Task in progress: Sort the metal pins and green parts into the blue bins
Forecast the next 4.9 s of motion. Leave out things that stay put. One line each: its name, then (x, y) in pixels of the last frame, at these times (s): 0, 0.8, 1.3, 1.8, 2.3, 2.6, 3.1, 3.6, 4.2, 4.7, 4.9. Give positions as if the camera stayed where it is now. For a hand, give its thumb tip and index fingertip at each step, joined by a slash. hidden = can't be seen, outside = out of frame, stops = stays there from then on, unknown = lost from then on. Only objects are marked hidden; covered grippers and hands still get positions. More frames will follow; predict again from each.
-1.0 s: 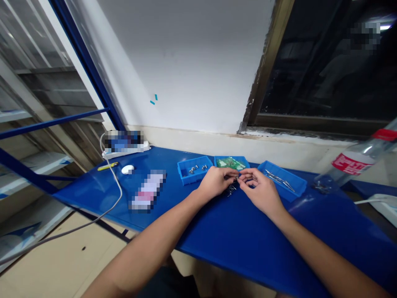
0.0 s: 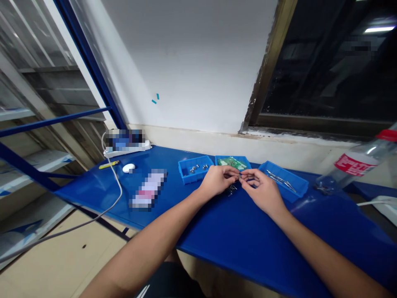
pile of small metal pins and screws: (233, 190) (233, 190) (233, 190) (233, 190) (233, 190) (233, 190) (233, 190) (233, 190) (233, 190) (227, 182) (228, 180)
small metal screw: (240, 175) (239, 175) (241, 176) (239, 175) (247, 172) (253, 167) (254, 167) (203, 160) hidden hidden hidden
left hand: (237, 180)/(241, 175) (238, 181)/(240, 178) (243, 178)/(241, 181) (236, 180)/(240, 176) (244, 196)/(247, 190) (236, 191)/(243, 191) (236, 191)/(244, 189) (235, 192)/(241, 184) (219, 161)/(225, 164) (218, 164)/(224, 166) (220, 167)/(226, 169)
right hand: (241, 179)/(241, 174) (240, 179)/(242, 176) (243, 179)/(242, 176) (241, 179)/(242, 176) (246, 174)/(250, 165) (258, 171)/(253, 166) (258, 170)/(254, 168) (204, 162)/(203, 159) (237, 184)/(230, 181) (213, 202)/(200, 199) (216, 199)/(207, 199)

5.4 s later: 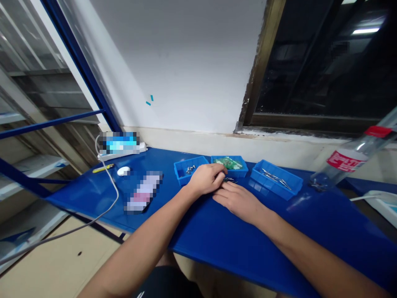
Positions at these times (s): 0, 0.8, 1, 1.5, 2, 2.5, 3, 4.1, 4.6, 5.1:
pile of small metal pins and screws: (226, 180) (226, 191) stops
left hand: (221, 174)/(227, 176) (225, 171)/(232, 170) (235, 176)/(239, 180) (232, 178)/(233, 173) (235, 174)/(234, 175) (231, 180)/(234, 177) (231, 178)/(233, 178) (232, 178)/(233, 166) (235, 178)/(235, 175) (230, 178)/(231, 165)
right hand: (219, 200)/(214, 201) (229, 186)/(220, 185) (240, 174)/(238, 175) (239, 175)/(234, 174) (237, 176)/(236, 175) (236, 176)/(235, 174) (234, 178)/(232, 175) (236, 177)/(234, 170) (236, 177)/(234, 175) (234, 176)/(235, 172)

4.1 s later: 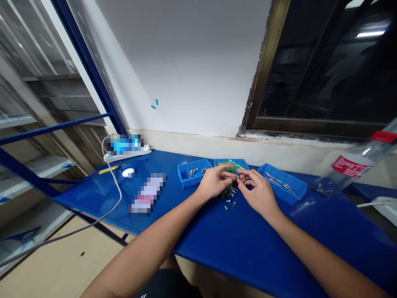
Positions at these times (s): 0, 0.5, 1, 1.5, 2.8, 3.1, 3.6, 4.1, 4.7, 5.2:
small metal screw: (238, 175) (237, 177) (236, 176) (211, 166) hidden hidden hidden hidden hidden hidden
left hand: (235, 181)/(236, 168) (238, 181)/(238, 178) (233, 180)/(234, 167) (246, 203)/(247, 193) (230, 177)/(236, 177) (230, 177)/(236, 177) (231, 178)/(236, 177) (237, 182)/(240, 178) (240, 180)/(239, 181) (233, 183)/(236, 181)
right hand: (239, 180)/(237, 173) (240, 180)/(237, 177) (238, 179)/(238, 174) (213, 169)/(210, 168) (229, 197)/(225, 196) (231, 195)/(227, 197) (233, 192)/(227, 194) (242, 180)/(241, 178) (241, 182)/(239, 179) (239, 182)/(239, 180)

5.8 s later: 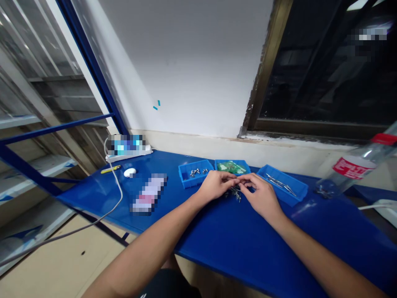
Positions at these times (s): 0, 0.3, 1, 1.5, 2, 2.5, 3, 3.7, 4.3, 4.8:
small metal screw: (239, 180) (237, 181) (222, 169) (208, 165) hidden hidden hidden hidden hidden hidden
left hand: (239, 183)/(239, 182) (235, 184)/(237, 182) (240, 200)/(241, 193) (236, 198)/(241, 189) (241, 188)/(244, 187) (239, 185)/(241, 185) (240, 184)/(234, 184) (237, 183)/(241, 175) (240, 182)/(242, 173) (243, 185)/(242, 179)
right hand: (241, 183)/(238, 182) (239, 183)/(239, 181) (226, 172)/(223, 170) (209, 167)/(207, 165) (251, 182)/(246, 180) (248, 183)/(244, 181) (247, 184)/(243, 182) (245, 184)/(243, 181) (246, 186)/(243, 181) (245, 186)/(243, 187)

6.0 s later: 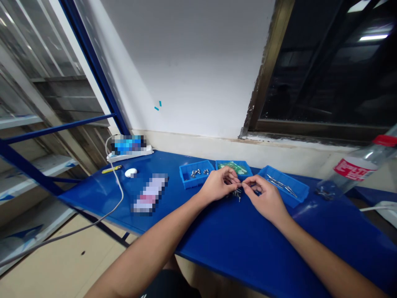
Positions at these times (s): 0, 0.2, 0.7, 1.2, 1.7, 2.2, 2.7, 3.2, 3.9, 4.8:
thin metal pin: (241, 183) (242, 182) (242, 180) (242, 179) (242, 180) (240, 183) (256, 172) hidden hidden hidden
left hand: (239, 187)/(236, 179) (242, 184)/(235, 174) (238, 186)/(237, 174) (241, 179)/(243, 181) (243, 185)/(232, 176) (242, 183)/(234, 171) (244, 197)/(247, 189) (237, 197)/(244, 195) (236, 196)/(243, 196) (241, 184)/(242, 177)
right hand: (244, 185)/(244, 185) (245, 184)/(243, 186) (245, 183)/(242, 178) (248, 182)/(245, 182) (245, 182)/(243, 179) (241, 185)/(239, 187) (250, 176)/(251, 179) (264, 170)/(258, 176) (254, 174)/(250, 177) (246, 189)/(244, 180)

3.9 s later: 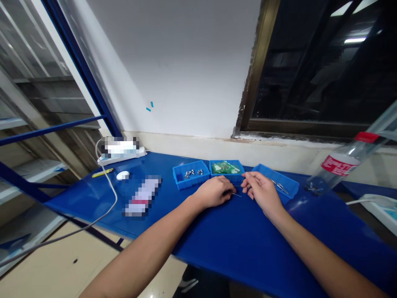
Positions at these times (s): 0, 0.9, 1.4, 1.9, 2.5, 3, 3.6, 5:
left hand: (230, 196)/(237, 195) (234, 184)/(235, 177) (232, 185)/(235, 172) (231, 187)/(235, 172) (232, 184)/(233, 169) (234, 184)/(234, 169) (237, 203)/(241, 194) (237, 182)/(236, 173)
right hand: (246, 174)/(243, 177) (239, 188)/(237, 180) (235, 186)/(234, 184) (237, 182)/(238, 184) (233, 187)/(231, 188) (235, 184)/(236, 184) (253, 172)/(251, 176) (237, 187)/(236, 175)

